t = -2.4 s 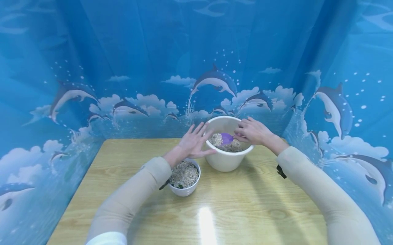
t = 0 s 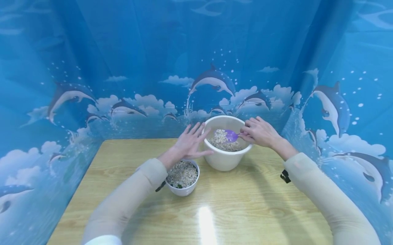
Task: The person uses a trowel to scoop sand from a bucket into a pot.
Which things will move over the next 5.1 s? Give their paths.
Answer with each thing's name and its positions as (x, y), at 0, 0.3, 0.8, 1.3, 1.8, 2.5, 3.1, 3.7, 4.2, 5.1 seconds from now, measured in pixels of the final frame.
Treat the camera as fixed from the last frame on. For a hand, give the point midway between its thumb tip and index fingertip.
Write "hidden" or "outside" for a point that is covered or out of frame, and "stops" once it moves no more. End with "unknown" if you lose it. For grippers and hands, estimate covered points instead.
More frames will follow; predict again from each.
purple plastic trowel: (230, 136) (230, 136) (229, 135) (225, 137) (222, 140) (213, 147) (205, 156) (199, 161) (196, 162) (194, 165)
left hand: (211, 139) (208, 140) (198, 147) (189, 154) (182, 161) (175, 171) stops
right hand: (241, 136) (240, 136) (239, 136) (235, 137) (231, 140) (223, 146) (214, 152) (209, 156) (205, 156) (203, 158)

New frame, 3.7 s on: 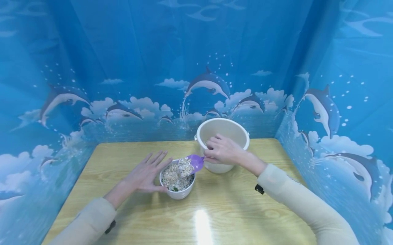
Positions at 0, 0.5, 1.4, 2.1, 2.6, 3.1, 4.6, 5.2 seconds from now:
purple plastic trowel: (195, 163) (192, 164) (190, 167) (190, 169) (189, 169) (190, 168) (192, 160) (191, 157)
right hand: (205, 158) (200, 158) (199, 160) (198, 162) (198, 161) (199, 160) (200, 152) (200, 147)

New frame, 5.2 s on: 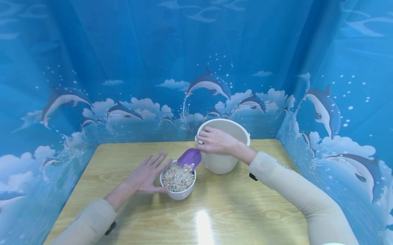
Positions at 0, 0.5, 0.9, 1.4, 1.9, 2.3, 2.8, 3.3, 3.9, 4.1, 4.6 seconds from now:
purple plastic trowel: (191, 158) (190, 157) (192, 154) (197, 153) (202, 151) (207, 148) (213, 142) (221, 138) (225, 139) (226, 139) (227, 142)
left hand: (170, 175) (170, 175) (170, 175) (170, 175) (170, 175) (171, 173) (177, 166) (188, 161) (198, 153) (201, 150) (207, 146)
right hand: (200, 148) (200, 146) (203, 141) (209, 141) (216, 140) (220, 138) (228, 134) (236, 134) (238, 135) (239, 135) (237, 138)

